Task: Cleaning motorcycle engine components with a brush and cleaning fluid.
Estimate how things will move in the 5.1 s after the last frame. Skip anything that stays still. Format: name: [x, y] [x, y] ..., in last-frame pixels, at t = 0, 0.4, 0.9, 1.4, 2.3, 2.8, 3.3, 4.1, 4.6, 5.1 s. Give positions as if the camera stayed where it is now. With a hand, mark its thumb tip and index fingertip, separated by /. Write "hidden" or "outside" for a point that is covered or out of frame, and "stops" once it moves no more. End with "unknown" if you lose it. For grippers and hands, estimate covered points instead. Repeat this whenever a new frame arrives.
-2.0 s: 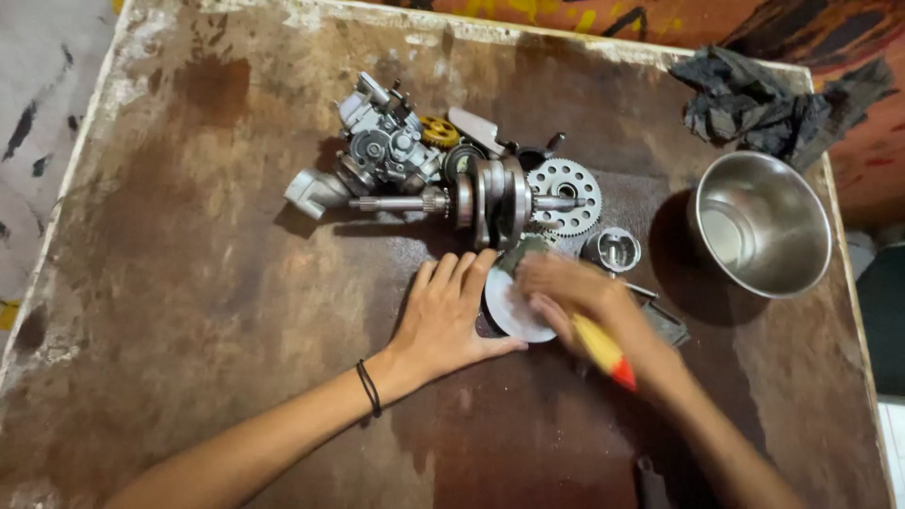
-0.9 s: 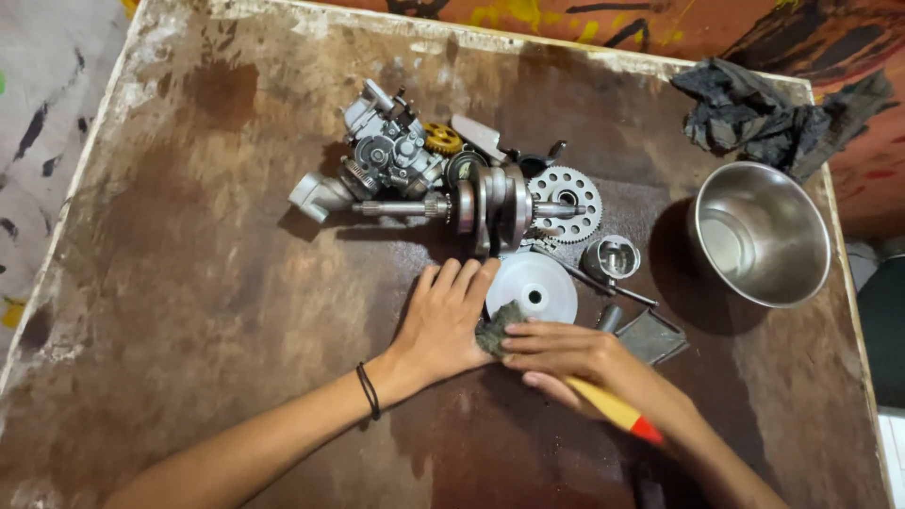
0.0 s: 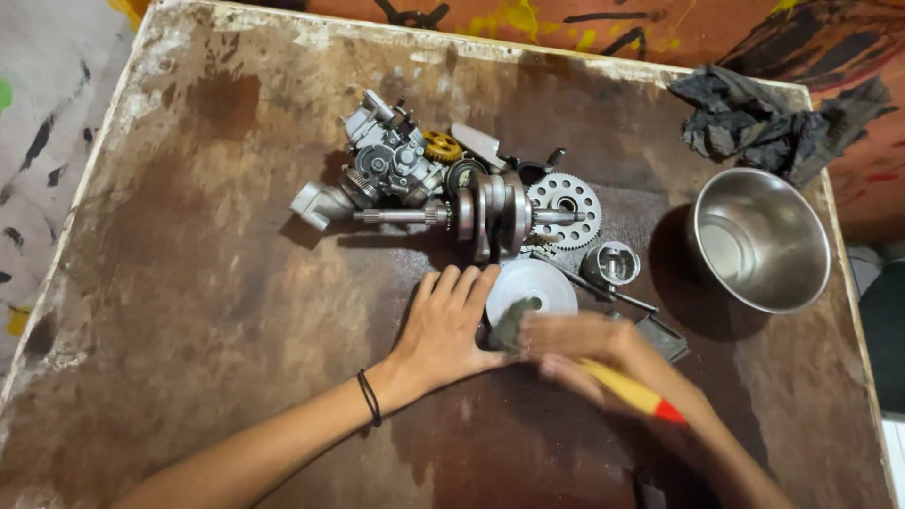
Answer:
paintbrush with yellow, red-tipped handle: [583, 365] [593, 372] [613, 359] [636, 413] [796, 401] [852, 352] [888, 321] [881, 318] [810, 275] [732, 227]
smooth silver pulley disc: [532, 303] [533, 301] [532, 302] [533, 301] [530, 331] [262, 15] [230, 46] [253, 66] stops
left hand: [518, 361]/[489, 266] [518, 356]/[489, 265] [523, 360]/[493, 267] [522, 356]/[505, 280] [516, 396]/[561, 282] [304, 123]/outside [261, 84]/outside [624, 247]/[656, 195] [595, 190]/[603, 159] [575, 227]/[600, 186]
right hand: [541, 369]/[527, 352] [554, 383]/[534, 368] [575, 346]/[562, 331] [593, 409]/[574, 388] [764, 380]/[733, 358] unknown

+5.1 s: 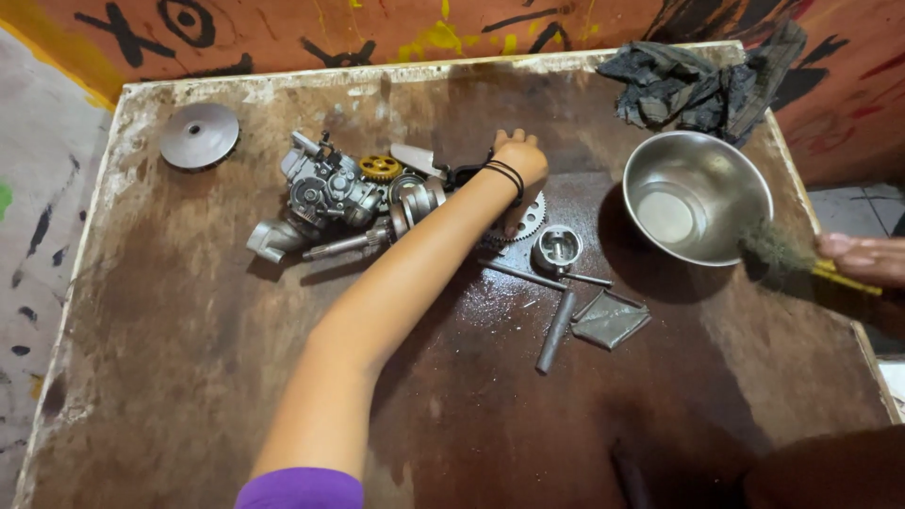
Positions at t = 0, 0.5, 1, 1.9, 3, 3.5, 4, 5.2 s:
paintbrush with yellow, red-tipped handle: [639, 198] [542, 166] [541, 174] [557, 150] [522, 318] [734, 155] [747, 151] [493, 297]
large silver gear with holes: [512, 209] [485, 204] [498, 207] [523, 207] [453, 339] stops
steel crankshaft: [423, 216] [401, 226] [408, 223] [408, 223] [410, 237] stops
left hand: [508, 226]/[531, 182] [452, 248]/[437, 184] [432, 254]/[412, 191] [431, 254]/[415, 197] [428, 278]/[408, 203] [458, 358]/[446, 306] [454, 359]/[443, 318] [428, 370]/[443, 345]

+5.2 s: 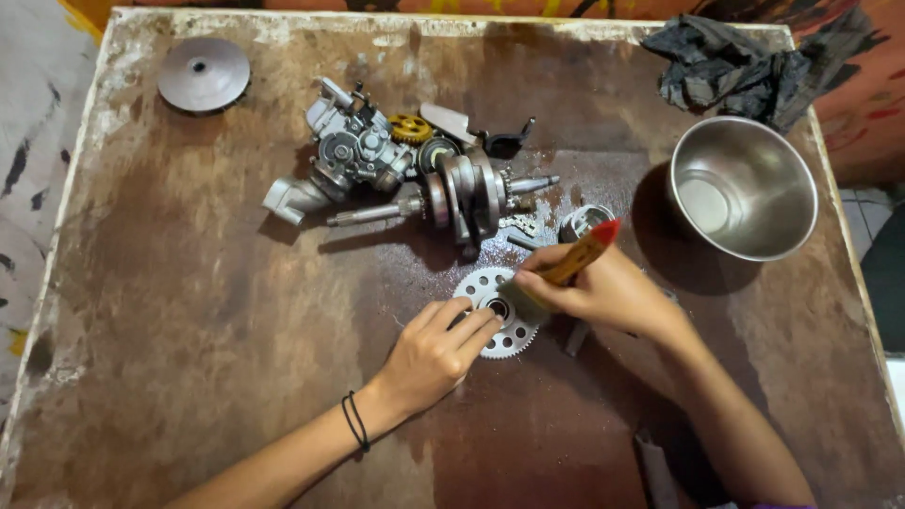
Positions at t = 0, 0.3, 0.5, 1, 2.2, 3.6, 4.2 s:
paintbrush with yellow, red-tipped handle: [557, 273] [563, 282] [575, 273] [538, 342] [541, 336] [550, 319] [552, 306]
left hand: [478, 344]/[496, 320] [476, 346]/[496, 320] [486, 340]/[495, 319] [483, 352]/[499, 315] [469, 358]/[504, 283] [471, 365]/[506, 287] [469, 369]/[506, 290]
right hand: [522, 278]/[525, 275] [527, 292]/[530, 287] [530, 306]/[533, 301] [512, 354]/[514, 342] [518, 347]/[514, 335] [521, 339]/[519, 328] [527, 332]/[520, 320]

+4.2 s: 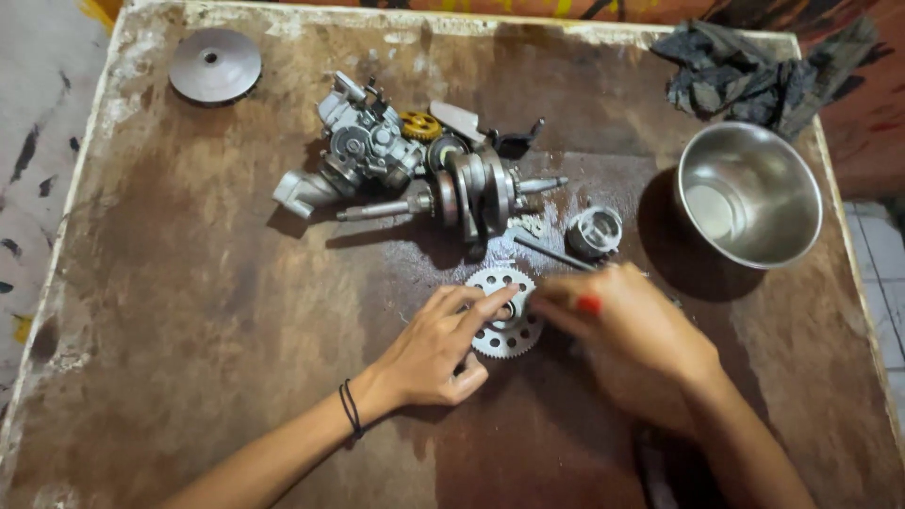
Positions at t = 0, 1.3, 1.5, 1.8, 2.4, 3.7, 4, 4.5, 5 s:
paintbrush with yellow, red-tipped handle: [560, 301] [570, 331] [573, 292] [566, 291] [570, 306] [562, 348] [561, 345] [562, 298] [552, 317]
right hand: [535, 326]/[528, 314] [538, 340]/[530, 326] [541, 323]/[532, 308] [540, 319]/[536, 305] [545, 326]/[538, 312] [531, 356]/[521, 343] [528, 358]/[522, 345] [536, 322]/[530, 308] [530, 342]/[527, 330]

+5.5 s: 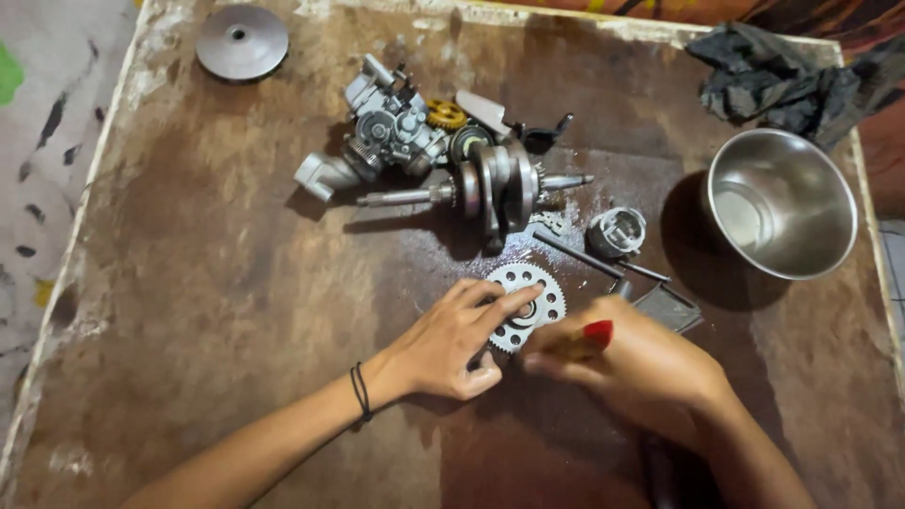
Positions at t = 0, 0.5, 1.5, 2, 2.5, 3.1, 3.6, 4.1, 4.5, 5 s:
paintbrush with yellow, red-tipped handle: [568, 346] [575, 300] [573, 328] [573, 305] [565, 339] [571, 337] [583, 325] [585, 294] [588, 321] [586, 294]
right hand: [537, 349]/[531, 332] [548, 330]/[547, 319] [544, 342]/[534, 325] [546, 335]/[541, 322] [548, 347]/[539, 334] [545, 343]/[536, 331] [557, 334]/[551, 322] [556, 326]/[548, 314] [559, 331]/[549, 318] [555, 323]/[545, 314]

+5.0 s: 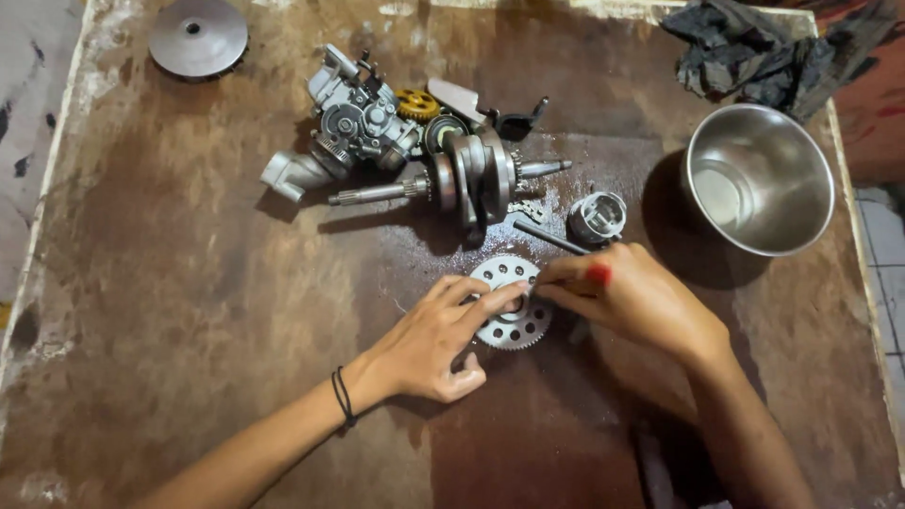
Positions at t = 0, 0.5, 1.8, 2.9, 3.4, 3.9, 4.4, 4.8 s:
paintbrush with yellow, red-tipped handle: [570, 283] [558, 312] [575, 296] [579, 289] [564, 341] [573, 308] [576, 287] [574, 298]
right hand: [540, 314]/[530, 305] [545, 336]/[534, 325] [547, 327]/[539, 313] [548, 334]/[535, 319] [538, 347]/[527, 333] [545, 329]/[539, 316] stops

